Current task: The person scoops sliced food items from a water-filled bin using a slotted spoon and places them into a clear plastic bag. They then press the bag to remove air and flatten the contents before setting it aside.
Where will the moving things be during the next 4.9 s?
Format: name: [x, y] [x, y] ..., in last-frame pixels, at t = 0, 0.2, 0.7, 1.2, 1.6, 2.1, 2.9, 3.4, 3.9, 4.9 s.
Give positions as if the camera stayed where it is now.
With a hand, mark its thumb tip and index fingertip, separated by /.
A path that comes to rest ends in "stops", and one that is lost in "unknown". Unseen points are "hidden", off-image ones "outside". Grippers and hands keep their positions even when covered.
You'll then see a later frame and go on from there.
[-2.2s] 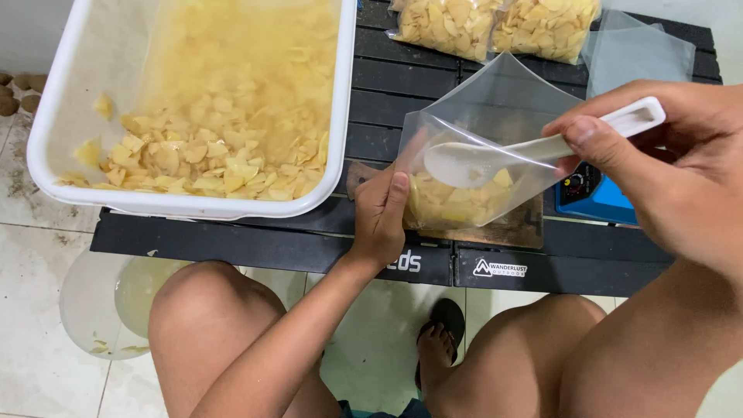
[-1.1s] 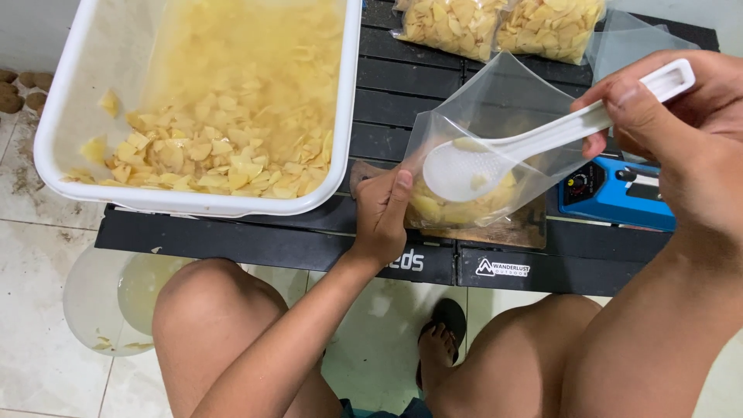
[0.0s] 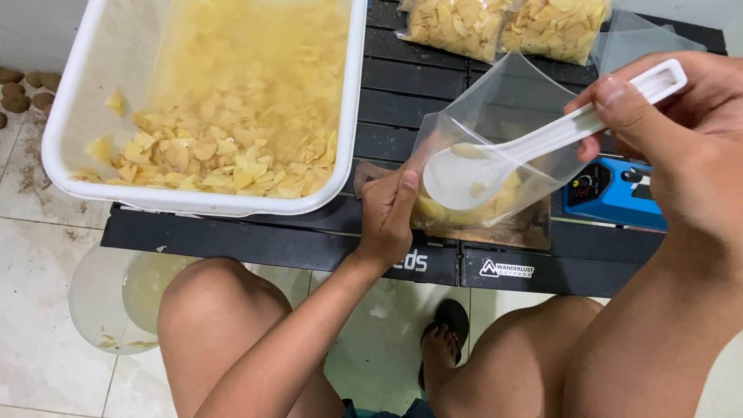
white plastic slotted spoon: [536, 143] [531, 147] [529, 149] [537, 141] [527, 147] [533, 143] [535, 147] [523, 151] [536, 145] [532, 150]
left hand: [409, 175]/[431, 141] [408, 174]/[430, 140] [407, 177]/[409, 210] [408, 174]/[433, 136] [407, 174]/[430, 137] [408, 176]/[433, 148] [408, 178]/[408, 213] [408, 175]/[431, 144] [408, 176]/[429, 144] [408, 178]/[407, 213]
right hand: [594, 80]/[584, 98] [578, 87]/[568, 106] [568, 94]/[557, 114] [586, 80]/[579, 100] [569, 89]/[559, 106] [574, 89]/[561, 107] [583, 85]/[570, 111] [563, 93]/[554, 111] [581, 86]/[568, 108] [577, 89]/[568, 111]

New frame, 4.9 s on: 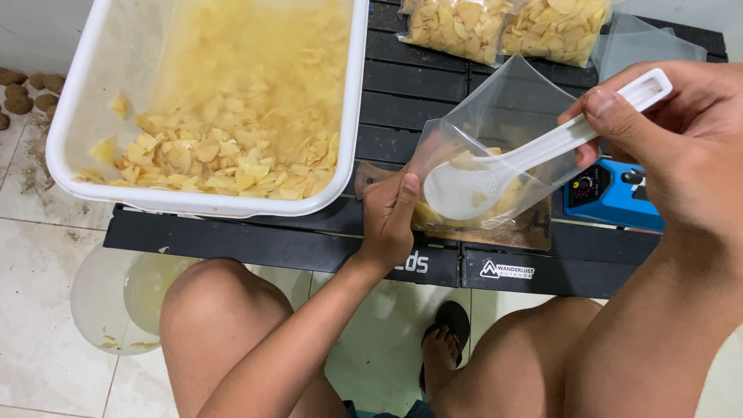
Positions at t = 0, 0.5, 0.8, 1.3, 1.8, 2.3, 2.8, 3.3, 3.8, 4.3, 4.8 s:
white plastic slotted spoon: [534, 152] [548, 148] [544, 148] [532, 152] [567, 136] [542, 145] [538, 160] [552, 177] [541, 158] [536, 142] [526, 159]
left hand: [410, 179]/[409, 215] [409, 179]/[408, 215] [409, 180]/[408, 216] [409, 180]/[408, 216] [409, 179]/[426, 143] [467, 244]/[434, 121] [468, 237]/[461, 162] [468, 234]/[468, 170] [476, 234]/[465, 163] [476, 232]/[457, 159] [476, 236]/[460, 169]
right hand: [579, 92]/[569, 113] [601, 87]/[587, 112] [591, 88]/[578, 113] [575, 93]/[565, 111] [616, 90]/[603, 107] [544, 128]/[546, 155] [560, 143]/[546, 150] [577, 151]/[557, 162] [555, 117]/[546, 141] [572, 87]/[554, 113] [539, 123]/[528, 137]

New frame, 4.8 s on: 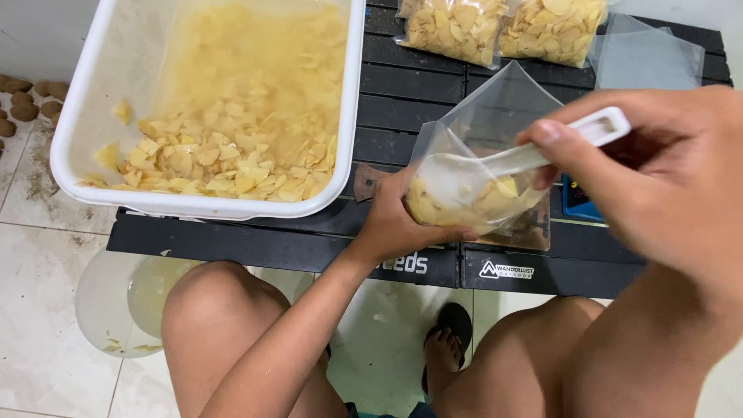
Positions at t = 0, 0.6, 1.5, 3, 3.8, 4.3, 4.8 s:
white plastic slotted spoon: [519, 159] [531, 160] [579, 161] hidden hidden [466, 190] [466, 190]
open clear plastic bag of potato slices: [479, 166] [482, 165] [480, 175] [473, 191] [486, 188] [481, 196] [481, 196]
left hand: [472, 236]/[457, 170] [471, 235]/[456, 179] [465, 240]/[456, 183] [434, 210]/[429, 168] [408, 349]/[393, 361] outside/[350, 398] outside/[345, 394]
right hand: [531, 123]/[521, 138] [560, 126]/[542, 141] [657, 152]/[627, 149] [527, 193]/[513, 181] [582, 179]/[548, 166] [574, 194]/[538, 180] [570, 193]/[531, 182]

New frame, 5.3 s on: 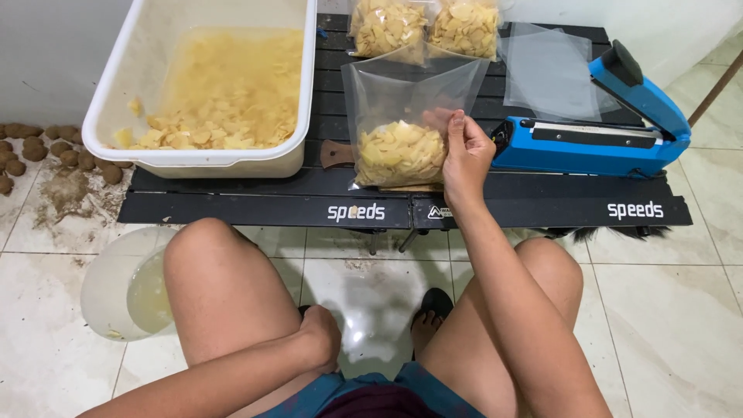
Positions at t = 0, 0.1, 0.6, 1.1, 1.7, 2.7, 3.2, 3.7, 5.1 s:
open clear plastic bag of potato slices: [406, 127] [408, 125] [408, 125] [407, 125] [406, 125] [407, 125] [408, 125] [407, 122] [316, 64]
left hand: [343, 372]/[323, 345] [343, 372]/[322, 344] [345, 378]/[317, 351] [340, 384]/[326, 358] [336, 384]/[335, 377] [347, 217]/[349, 207] [347, 198]/[345, 180] [400, 156]/[381, 117] [281, 76]/[319, 62]
right hand: [462, 112]/[439, 108] [458, 112]/[435, 112] [459, 113]/[435, 113] [465, 113]/[442, 110] [462, 112]/[440, 110] [463, 113]/[440, 111] [462, 111]/[438, 111] [461, 124]/[441, 131] outside/[346, 16]

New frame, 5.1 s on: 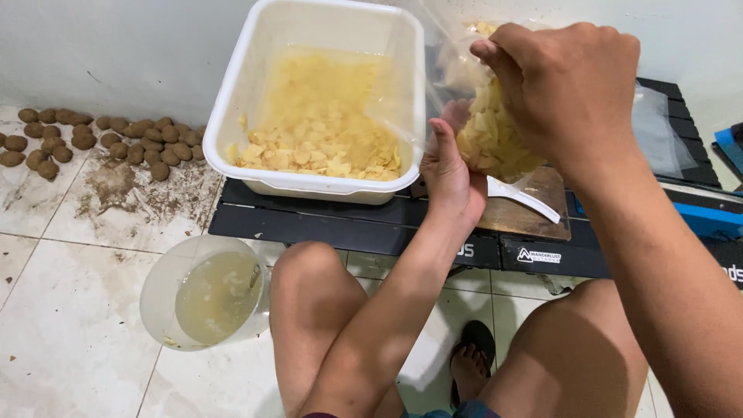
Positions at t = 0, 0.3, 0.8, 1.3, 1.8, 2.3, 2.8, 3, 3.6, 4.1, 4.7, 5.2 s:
open clear plastic bag of potato slices: [470, 110] [466, 113] [450, 117] [444, 118] [441, 118] [434, 119] [444, 121] [442, 121] [426, 126] [426, 129] [444, 126] [443, 126]
left hand: [437, 119]/[461, 105] [426, 122]/[457, 105] [407, 128]/[450, 105] [405, 129]/[446, 99] [402, 132]/[442, 100] [397, 130]/[442, 104] [407, 128]/[449, 104] [406, 128]/[445, 101] [398, 132]/[444, 116] [399, 133]/[440, 124] [407, 128]/[452, 106] [406, 133]/[454, 110]
right hand: [482, 34]/[520, 71] [455, 42]/[499, 66] [424, 51]/[467, 68] [417, 58]/[460, 65] [410, 63]/[455, 70] [406, 65]/[445, 74] [420, 57]/[456, 70] [414, 62]/[462, 72] [393, 74]/[432, 83] [389, 76]/[415, 73] [410, 66]/[465, 76] [414, 73]/[456, 69]

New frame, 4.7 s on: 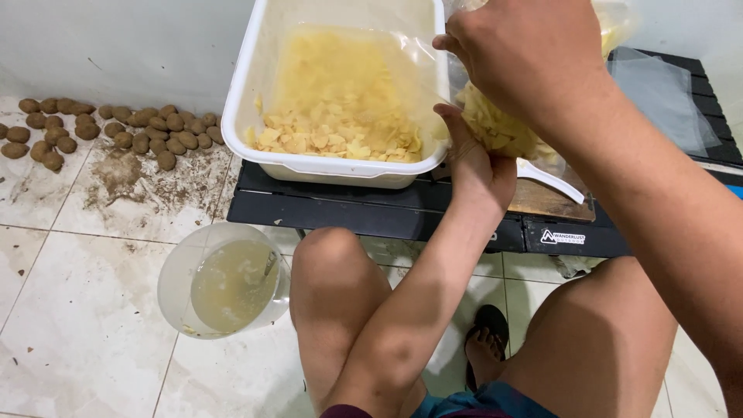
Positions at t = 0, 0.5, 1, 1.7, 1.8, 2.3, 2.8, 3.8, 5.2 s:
white plastic slotted spoon: [531, 171] [531, 171] [531, 171] [531, 171] [531, 171] [531, 171] [533, 165] [537, 156] [722, 80]
open clear plastic bag of potato slices: [472, 102] [472, 103] [467, 104] [457, 109] [459, 109] [468, 106] [518, 124] [549, 154] [534, 148]
left hand: [434, 105]/[478, 82] [434, 110]/[481, 85] [433, 113]/[477, 84] [423, 116]/[476, 101] [423, 117]/[475, 110] [428, 115]/[479, 82] [516, 121]/[487, 110] [546, 211]/[517, 149] [530, 194]/[505, 154]
right hand: [439, 37]/[499, 47] [443, 46]/[488, 39] [437, 48]/[479, 46] [423, 46]/[458, 58] [451, 41]/[461, 64] [442, 51]/[475, 45] [575, 76]/[553, 95] [571, 177]/[570, 157] outside

